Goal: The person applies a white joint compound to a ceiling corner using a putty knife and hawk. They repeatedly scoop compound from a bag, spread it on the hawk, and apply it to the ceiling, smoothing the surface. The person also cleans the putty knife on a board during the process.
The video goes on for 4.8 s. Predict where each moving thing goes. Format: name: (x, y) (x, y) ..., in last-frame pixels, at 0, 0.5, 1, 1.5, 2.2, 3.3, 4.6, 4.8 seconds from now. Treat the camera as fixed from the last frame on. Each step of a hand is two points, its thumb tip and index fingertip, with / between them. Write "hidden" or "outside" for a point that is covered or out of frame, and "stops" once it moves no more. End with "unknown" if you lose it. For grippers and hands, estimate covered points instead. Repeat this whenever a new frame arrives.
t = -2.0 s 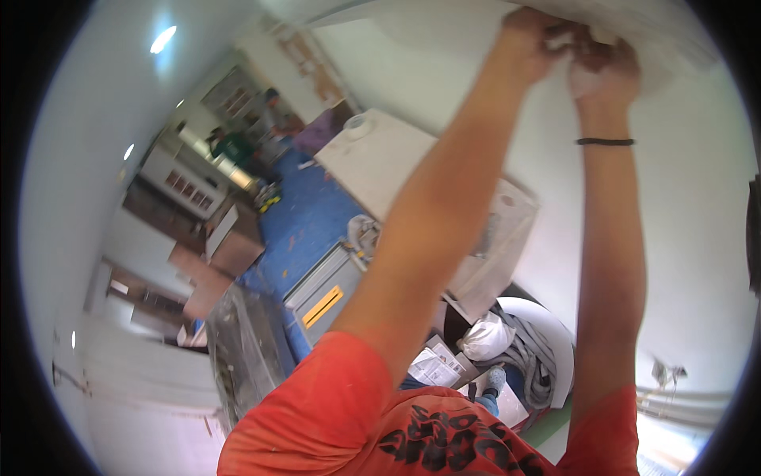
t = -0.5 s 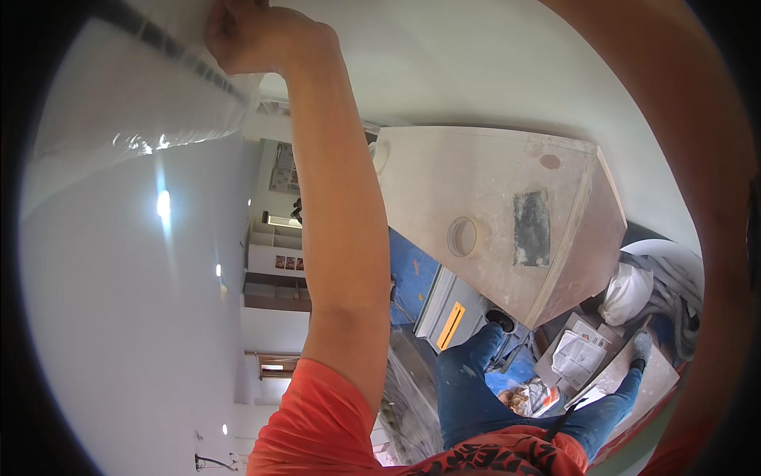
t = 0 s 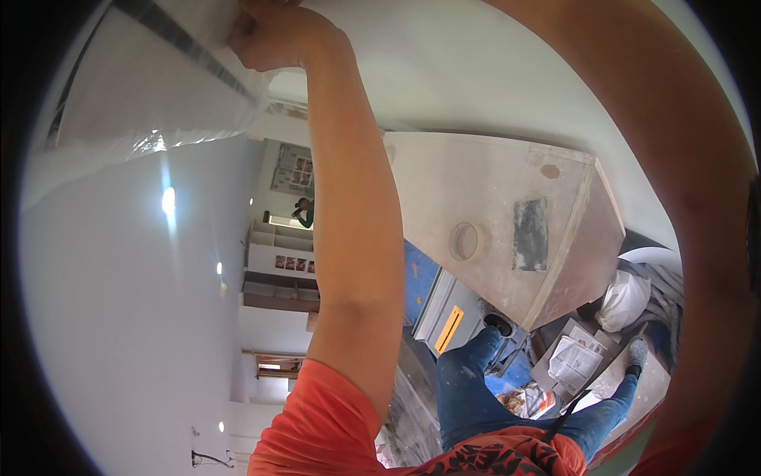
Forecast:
left hand: outside outside/(260, 9) outside (234, 27)/outside (415, 331)/(414, 311) (507, 367)/(485, 376) (517, 364)/(496, 368) (514, 364)/(493, 366)

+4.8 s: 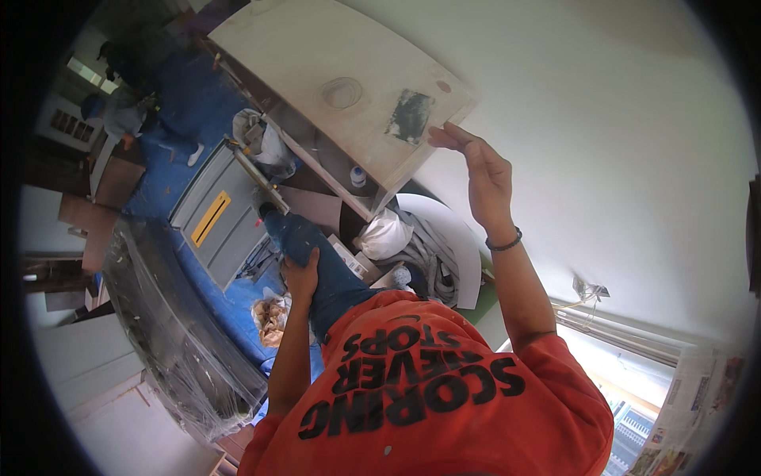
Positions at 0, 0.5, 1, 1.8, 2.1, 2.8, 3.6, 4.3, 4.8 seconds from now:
left hand: (317, 249)/(285, 253) (290, 286)/(289, 284) (380, 401)/(384, 401) (394, 406)/(396, 404) (415, 395)/(427, 391) (438, 400)/(444, 400) (434, 402)/(437, 396) (395, 445)/(397, 445) (350, 403)/(354, 401)
right hand: (470, 144)/(447, 125) (386, 137)/(371, 130) (353, 147)/(344, 142) (358, 128)/(350, 110) (356, 124)/(351, 104) (344, 133)/(340, 112) (331, 368)/(350, 344) (298, 434)/(296, 433) (293, 374)/(305, 366)

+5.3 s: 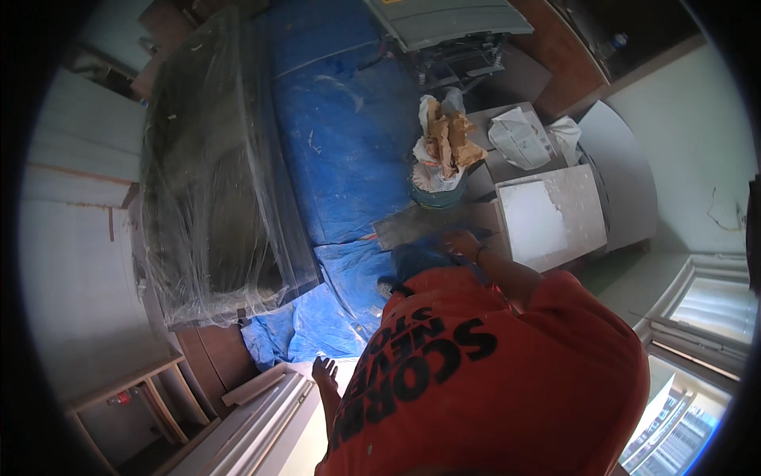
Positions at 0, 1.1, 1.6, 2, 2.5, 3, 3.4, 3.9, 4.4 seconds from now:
white broken-edged board: (531, 220) (550, 211) (557, 204) (570, 194) (583, 188) (590, 185) (584, 190) (530, 216) (536, 213)
plaster-stained metal scraper: hidden hidden hidden (521, 212) (521, 212) (521, 210) (509, 215) (452, 217) (444, 216)
left hand: (318, 357)/(320, 356) (487, 194)/(485, 183) (506, 176)/(499, 180) (505, 206)/(506, 183) (511, 208)/(510, 180) (511, 207)/(506, 186) (510, 212)/(505, 208) (442, 220)/(439, 211) (431, 226)/(426, 215)
right hand: (442, 237)/(438, 237) (509, 253)/(508, 269) (538, 262)/(524, 268) (583, 244)/(574, 243) (591, 234)/(584, 232) (592, 232)/(586, 229) (577, 242)/(566, 240) (510, 255)/(500, 264) (509, 243)/(512, 250)

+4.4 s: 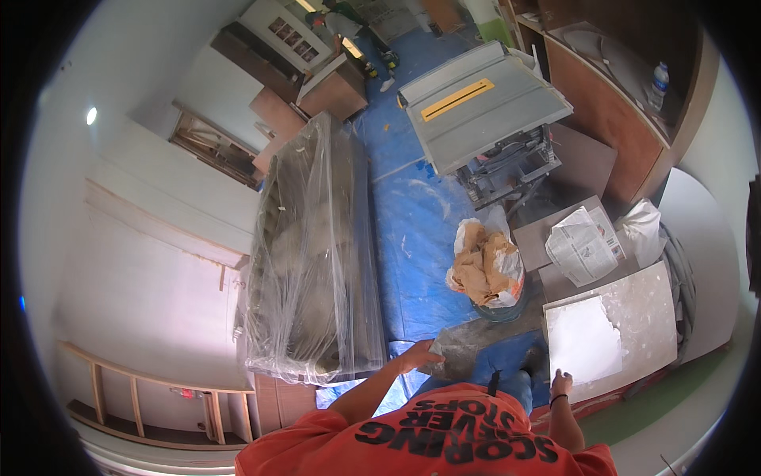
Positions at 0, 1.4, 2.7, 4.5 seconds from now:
plaster-stained metal scraper: (458, 350) (355, 337) (364, 195) (311, 271)
left hand: (444, 357)/(448, 345) (352, 340)/(355, 337) (364, 193)/(370, 194) (308, 266)/(305, 267)
right hand: (557, 369)/(563, 374) (426, 332)/(434, 335) (445, 320)/(455, 330) (496, 273)/(506, 272)

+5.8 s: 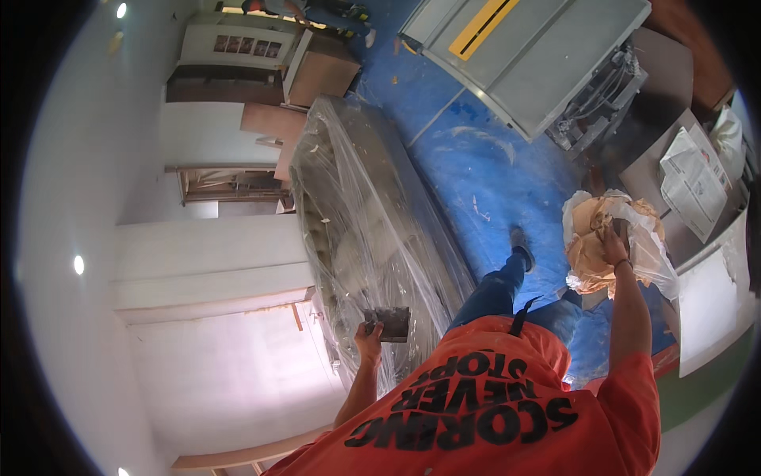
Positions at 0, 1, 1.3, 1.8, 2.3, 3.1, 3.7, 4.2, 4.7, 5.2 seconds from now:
plaster-stained metal scraper: (388, 324) (377, 330) (382, 312) (385, 317) (386, 311) (444, 280) (444, 300) (444, 297) (443, 294) (444, 287)
dark metal scraper: (618, 232) (619, 257) (630, 252) (635, 221) (622, 233) stops
brown paper and plastic compound bag: (612, 242) (602, 252) (610, 240) (616, 240) (610, 239) (614, 239) (616, 257) (614, 251) (613, 251) (614, 243)
left hand: (382, 326)/(377, 327) (372, 329)/(365, 329) (376, 311)/(369, 310) (377, 316)/(371, 316) (380, 310)/(371, 308) (439, 277)/(436, 274) (439, 296)/(437, 296) (440, 293)/(438, 292) (439, 290)/(437, 289) (439, 283)/(437, 281)
right hand: (602, 239)/(604, 225) (607, 267)/(607, 270) (615, 252)/(621, 249) (635, 225)/(638, 220) (629, 247)/(630, 240) (627, 243)/(629, 244) (632, 238)/(633, 240) (631, 233)/(634, 233) (629, 237)/(629, 236) (631, 241)/(630, 236)

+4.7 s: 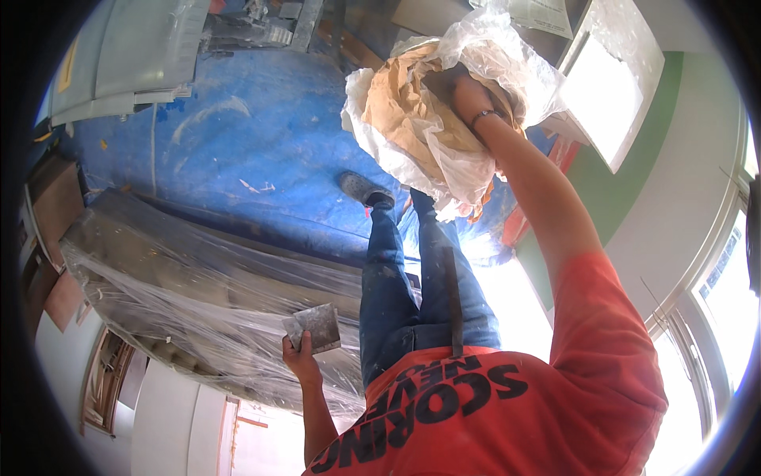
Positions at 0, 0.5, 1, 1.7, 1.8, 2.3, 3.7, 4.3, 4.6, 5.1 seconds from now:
plaster-stained metal scraper: (313, 330) (306, 324) (292, 318) (426, 279) (480, 260) (520, 222) (498, 227) (493, 232) (493, 232) (498, 228)
dark metal scraper: (442, 83) (450, 84) (461, 90) (461, 90) (461, 90) (461, 90) (461, 90) hidden hidden hidden
brown paper and plastic compound bag: (446, 113) (446, 107) (465, 106) (465, 106) (465, 106) (405, 100) (448, 111) (394, 113) (392, 114) (404, 119)
left hand: (306, 332)/(302, 331) (298, 327)/(293, 325) (283, 321)/(279, 318) (423, 295)/(405, 278) (471, 252)/(454, 229) (418, 71)/(413, 61) (433, 85)/(427, 81) (408, 88)/(405, 86) (410, 89)/(408, 87) (431, 96)/(429, 91)
right hand: (456, 85)/(454, 84) (469, 90)/(462, 83) (356, 130)/(339, 74) (444, 292)/(442, 263) (500, 268)/(493, 248) (532, 223)/(525, 228) (510, 227)/(505, 232) (502, 233)/(496, 238) (503, 232)/(496, 236) (507, 228)/(502, 233)

